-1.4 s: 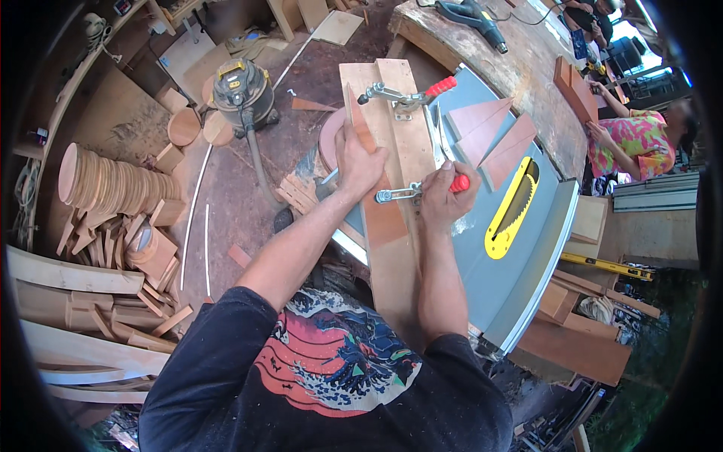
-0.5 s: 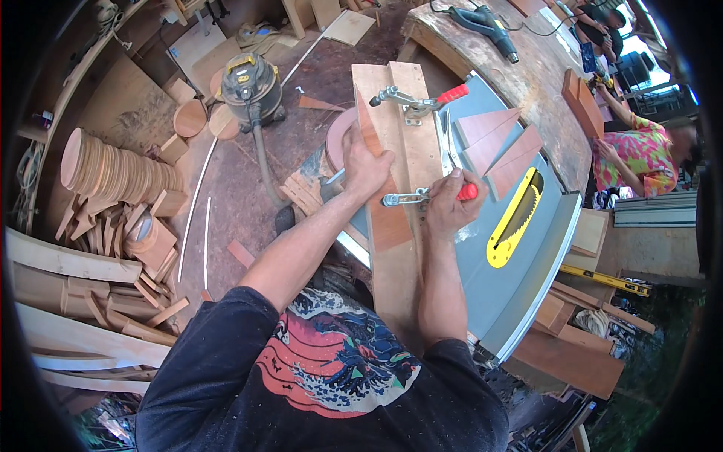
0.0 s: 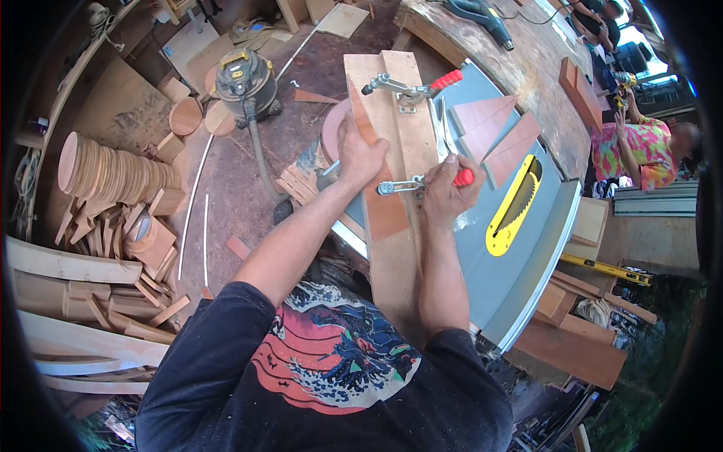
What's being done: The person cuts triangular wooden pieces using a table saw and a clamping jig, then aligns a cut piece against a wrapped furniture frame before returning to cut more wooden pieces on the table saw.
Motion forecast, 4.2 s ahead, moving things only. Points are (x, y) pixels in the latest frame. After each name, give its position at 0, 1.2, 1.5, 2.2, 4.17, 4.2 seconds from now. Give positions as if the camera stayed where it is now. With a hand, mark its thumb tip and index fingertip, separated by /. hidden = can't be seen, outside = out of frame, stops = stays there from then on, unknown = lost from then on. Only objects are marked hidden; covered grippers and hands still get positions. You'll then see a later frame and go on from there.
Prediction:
right hand: (449, 155)/(456, 156) (449, 147)/(454, 151) (448, 150)/(450, 151) (452, 148)/(456, 152) (431, 158)/(434, 157) (432, 158)/(435, 157)

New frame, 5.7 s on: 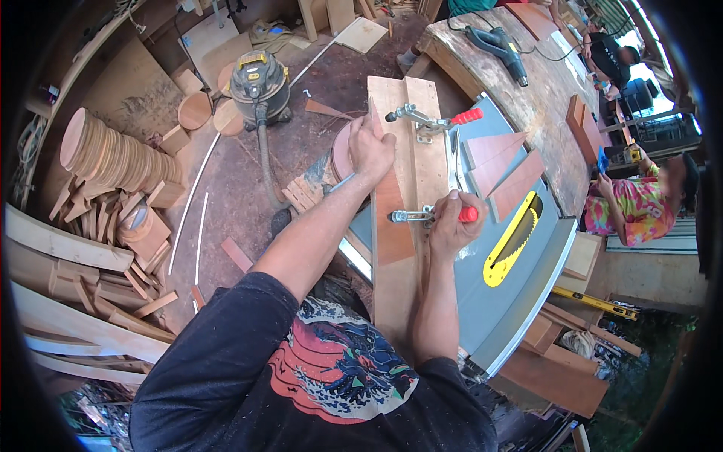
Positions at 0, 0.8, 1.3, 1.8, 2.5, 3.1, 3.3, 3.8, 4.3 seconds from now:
plywood jig with red toggle clamps: (407, 226) (410, 225) (412, 224) (408, 228) (407, 246) (408, 246) (409, 245) (410, 242) (415, 253)
left hand: (387, 133)/(375, 117) (394, 138)/(373, 129) (398, 144)/(385, 138) (397, 142)/(383, 136) (361, 245)/(359, 234) (393, 235)/(367, 209) (401, 233)/(369, 200) (400, 220)/(363, 192) (372, 175)/(356, 166)
right hand: (454, 192)/(460, 193) (480, 127)/(485, 120) (440, 107)/(447, 103) (431, 116)/(439, 100) (443, 220)/(450, 205) (428, 210)/(450, 197) (423, 194)/(436, 194) (420, 198)/(436, 187) (430, 252)/(458, 227)

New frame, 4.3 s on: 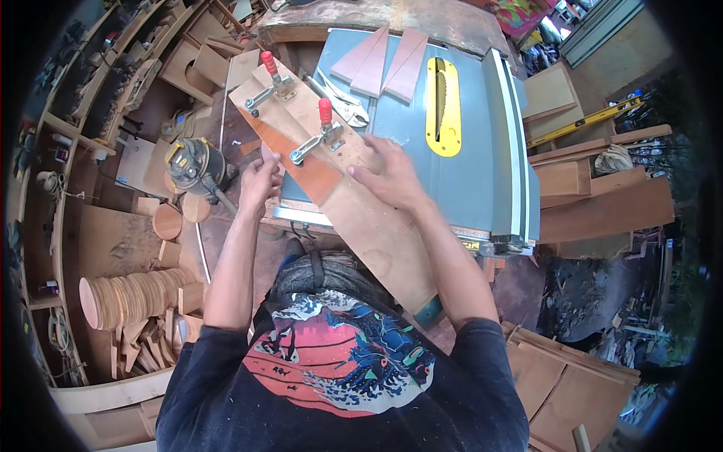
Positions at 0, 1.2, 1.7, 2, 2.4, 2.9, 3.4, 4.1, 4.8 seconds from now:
left hand: (276, 153)/(271, 158) (301, 139)/(271, 131) (301, 140)/(265, 133) (300, 140)/(265, 133) (301, 138)/(269, 132) (300, 140)/(270, 138) (300, 139)/(275, 136) (298, 132)/(275, 132) (303, 195)/(300, 143)
right hand: (352, 168)/(365, 132) (311, 93)/(320, 115) (323, 91)/(321, 111) (323, 91)/(321, 112) (323, 90)/(325, 107) (324, 89)/(321, 112) (323, 87)/(326, 108) (320, 93)/(323, 112) (322, 93)/(323, 114)

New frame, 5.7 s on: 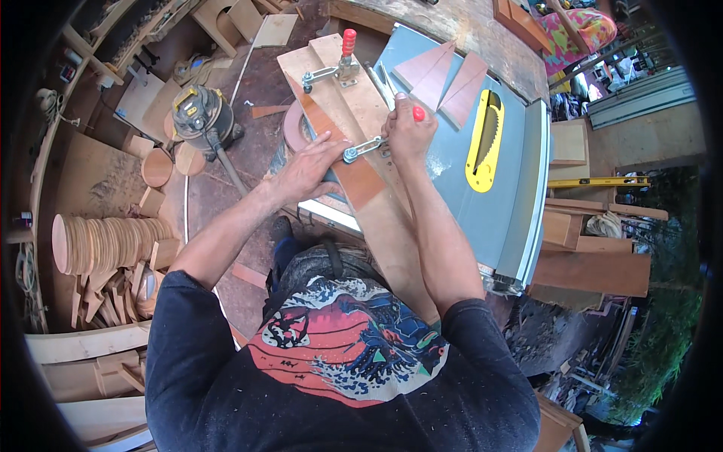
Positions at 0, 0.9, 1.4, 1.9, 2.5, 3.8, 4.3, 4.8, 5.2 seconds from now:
plywood jig with red toggle clamps: (382, 182) (385, 184) (377, 218) (423, 321) (447, 308) (456, 289) (439, 319) (441, 325) (435, 319)
orange-brown triangular wood piece: (342, 151) (341, 151) (329, 180) (414, 279) (445, 270) (451, 252) (435, 285) (436, 288) (431, 278)
left hand: (338, 187)/(351, 139) (326, 131)/(307, 111) (327, 155)/(322, 133) (424, 280)/(430, 247) (452, 250)/(449, 218) (457, 232)/(452, 199) (372, 243)/(372, 234) (341, 190)/(364, 202) (334, 190)/(359, 203)
right hand: (401, 91)/(394, 113) (467, 296)/(496, 292) (419, 349)/(427, 337) (361, 419)/(361, 409) (385, 410)/(384, 395) (396, 398)/(397, 384) (391, 432)/(395, 415) (389, 432)/(397, 417) (384, 423)/(386, 410)

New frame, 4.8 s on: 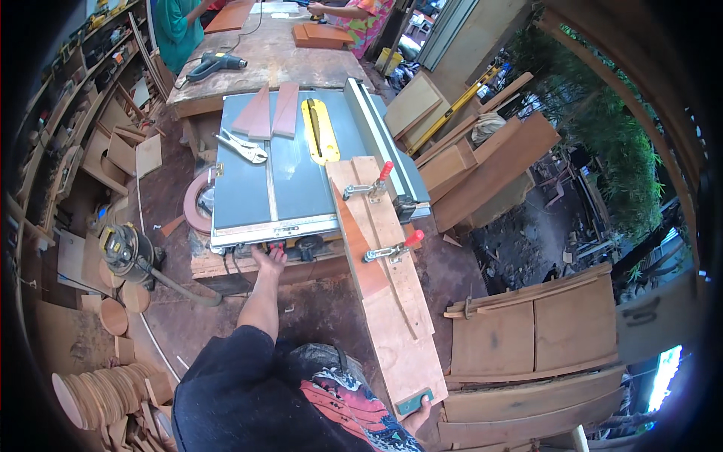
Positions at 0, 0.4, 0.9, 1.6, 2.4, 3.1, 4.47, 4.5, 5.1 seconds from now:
plywood jig with red toggle clamps: (389, 280) (387, 284) (390, 285) (387, 285) (382, 267) (373, 232) (359, 184) (359, 184) (354, 167)
orange-brown triangular wood piece: (360, 255) (357, 256) (361, 256) (361, 257) (354, 237) (348, 204) (334, 163) (334, 162) (333, 149)
left hand: (250, 239)/(274, 239) (245, 242)/(271, 243) (259, 236)/(276, 242) (317, 255)/(312, 241) (359, 273)/(338, 231) (353, 236)/(335, 200) (347, 216)/(327, 183) stops
right hand: (427, 396)/(426, 381) (423, 396)/(417, 387) (426, 394)/(426, 380) (424, 396)/(422, 384) (419, 379)/(411, 369) (410, 345)/(401, 337) (394, 288)/(390, 283) (393, 287)/(389, 281) (388, 266)/(382, 260)

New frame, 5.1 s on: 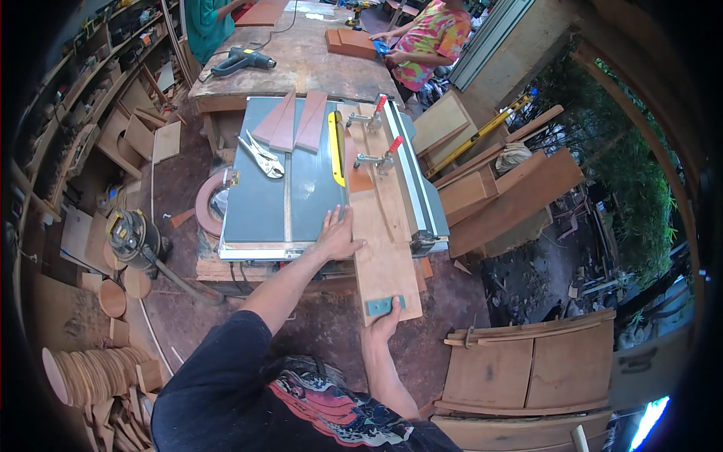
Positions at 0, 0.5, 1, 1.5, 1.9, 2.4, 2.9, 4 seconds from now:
plywood jig with red toggle clamps: (376, 189) (376, 187) (375, 180) (372, 170) (368, 164) (368, 161) (364, 155) (387, 266)
orange-brown triangular wood piece: (356, 167) (355, 166) (353, 158) (352, 150) (351, 144) (350, 142) (348, 135) (365, 241)
left hand: (363, 242)/(346, 205) (364, 240)/(347, 202) (364, 233)/(346, 196) (359, 228)/(347, 200) (346, 253)/(339, 230) (289, 281)/(287, 271) (268, 263)/(279, 269) (367, 285)/(363, 276)
right hand: (398, 296)/(392, 288) (387, 311)/(411, 297) (380, 298)/(383, 274) (379, 284)/(384, 258) (377, 275)/(383, 247) (377, 271)/(384, 243) (375, 262)/(382, 239) (399, 396)/(400, 377)

